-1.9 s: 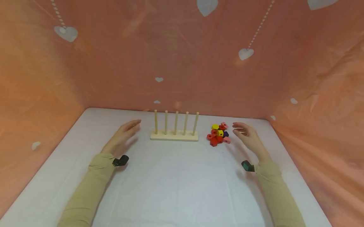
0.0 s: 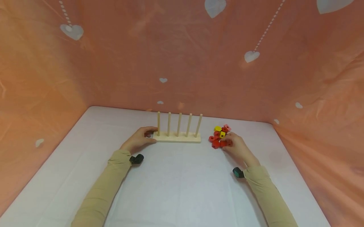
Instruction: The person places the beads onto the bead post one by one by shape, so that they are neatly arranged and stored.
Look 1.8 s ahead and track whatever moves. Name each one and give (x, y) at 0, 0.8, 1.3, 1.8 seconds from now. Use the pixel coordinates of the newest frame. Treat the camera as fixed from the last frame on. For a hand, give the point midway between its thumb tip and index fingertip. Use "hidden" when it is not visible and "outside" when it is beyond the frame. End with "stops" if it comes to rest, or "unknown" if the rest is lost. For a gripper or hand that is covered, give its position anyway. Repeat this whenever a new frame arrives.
red square bead: (224, 144) (224, 144) (218, 128) (192, 112)
right hand: (219, 145) (219, 144) (214, 127) (189, 113)

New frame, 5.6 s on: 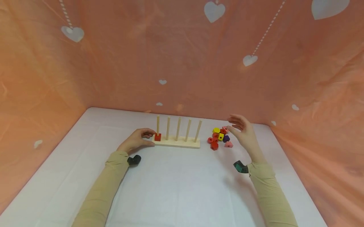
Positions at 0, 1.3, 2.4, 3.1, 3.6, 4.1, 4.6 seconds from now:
purple square bead: (226, 139) (227, 137) (215, 111) (173, 109) (159, 113) (158, 119) (158, 133)
right hand: (226, 121) (223, 137) (213, 110) (172, 109) (158, 113) (156, 118) (157, 131)

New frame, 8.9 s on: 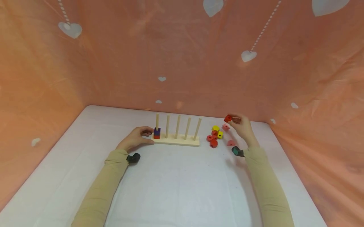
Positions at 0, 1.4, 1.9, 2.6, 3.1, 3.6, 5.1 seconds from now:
red square bead: (228, 119) (164, 109) (159, 111) (157, 120) (157, 129) stops
right hand: (226, 118) (161, 108) (157, 110) (156, 118) (156, 127) (163, 129) (214, 142)

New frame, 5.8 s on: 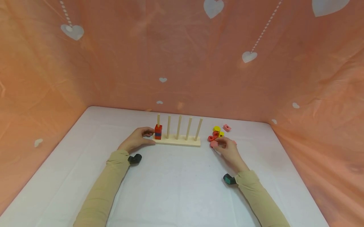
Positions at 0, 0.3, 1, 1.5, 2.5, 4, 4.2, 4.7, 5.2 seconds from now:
red hexagonal bead: (214, 144) (214, 145) (214, 130) (194, 111) (170, 112) (168, 136) stops
right hand: (212, 144) (211, 146) (212, 130) (192, 111) (167, 113) (170, 134) (173, 134) (186, 139) (211, 134)

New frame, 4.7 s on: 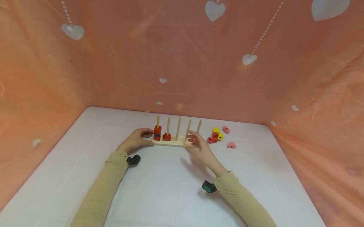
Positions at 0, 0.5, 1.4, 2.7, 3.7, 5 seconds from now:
yellow hexagonal bead: (220, 137) (220, 137) (220, 137) (223, 138) (210, 113) (168, 114)
right hand: (185, 140) (210, 135) (218, 135) (218, 140) (208, 115) (166, 115)

